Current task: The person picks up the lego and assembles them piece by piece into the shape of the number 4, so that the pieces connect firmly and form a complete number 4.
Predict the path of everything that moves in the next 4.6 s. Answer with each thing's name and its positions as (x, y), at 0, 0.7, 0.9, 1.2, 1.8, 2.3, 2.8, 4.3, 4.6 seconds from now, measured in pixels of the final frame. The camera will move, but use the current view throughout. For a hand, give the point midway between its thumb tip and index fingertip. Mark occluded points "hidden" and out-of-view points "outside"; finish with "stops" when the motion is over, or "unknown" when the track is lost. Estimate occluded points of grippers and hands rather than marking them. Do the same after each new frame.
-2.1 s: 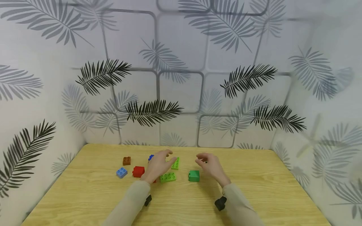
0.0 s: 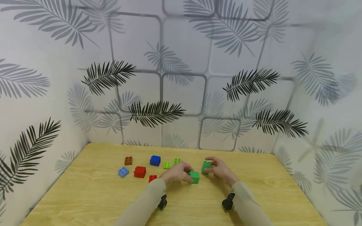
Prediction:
green square lego block: (195, 177) (188, 166) (189, 164) (193, 165) (194, 166) stops
green square lego block: (206, 168) (197, 173) (197, 174) (195, 176) (195, 177) (193, 177) stops
left hand: (194, 171) (189, 161) (190, 160) (194, 159) (196, 162) (197, 164) (196, 165) stops
right hand: (204, 160) (196, 168) (196, 168) (195, 170) (194, 170) (193, 171) (192, 171) (193, 162) (193, 162)

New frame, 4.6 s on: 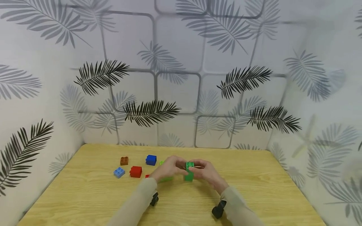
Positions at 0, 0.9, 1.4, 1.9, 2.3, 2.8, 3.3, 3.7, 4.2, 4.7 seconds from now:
long lime green lego plate: (166, 180) (166, 180) (166, 176) (167, 177) (171, 175) (176, 165) (182, 163) (184, 163) stops
left hand: (190, 165) (173, 170) (171, 173) (171, 173) (176, 169) (181, 160) (186, 158) (190, 159) stops

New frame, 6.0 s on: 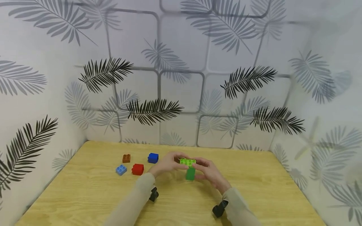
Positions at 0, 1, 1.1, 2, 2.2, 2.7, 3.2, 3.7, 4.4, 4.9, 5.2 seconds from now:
long lime green lego plate: (175, 161) (175, 161) (175, 162) (174, 165) (173, 160) (170, 154) (172, 153) (175, 156) (177, 157) (178, 157) (181, 158)
left hand: (190, 159) (178, 156) (178, 157) (177, 161) (177, 157) (178, 153) (181, 150) (185, 153) (187, 154) (188, 154) (190, 155)

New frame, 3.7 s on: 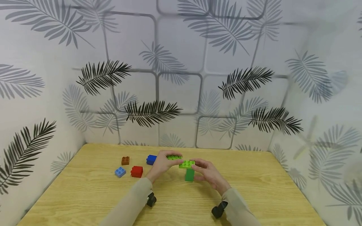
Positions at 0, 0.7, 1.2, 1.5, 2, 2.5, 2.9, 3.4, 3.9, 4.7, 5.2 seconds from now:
left hand: (184, 154) (186, 155) (187, 155) (189, 156) (188, 156) (188, 156) (188, 157) (188, 156) (181, 157) (167, 161) (160, 167)

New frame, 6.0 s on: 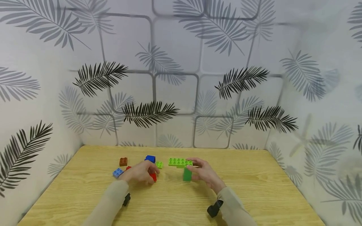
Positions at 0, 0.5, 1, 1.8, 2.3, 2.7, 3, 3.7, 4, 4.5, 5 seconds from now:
small flat red lego piece: (153, 177) (164, 168) (170, 165) stops
left hand: (160, 173) (170, 161) (175, 158) (178, 157) (177, 156) (177, 156) (177, 156) (166, 156) (165, 158) (165, 163) (165, 168)

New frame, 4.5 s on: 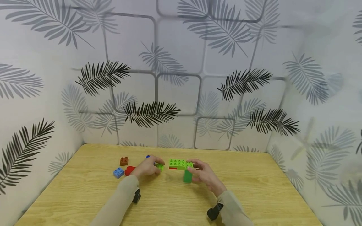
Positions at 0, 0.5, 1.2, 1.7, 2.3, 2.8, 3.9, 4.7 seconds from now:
small square lime green lego piece: (161, 167) (160, 171) (161, 172) (164, 160) (169, 153) (179, 155) (189, 162) (189, 162)
left hand: (165, 163) (165, 169) (166, 168) (169, 156) (174, 150) (183, 152) (191, 158) (191, 159)

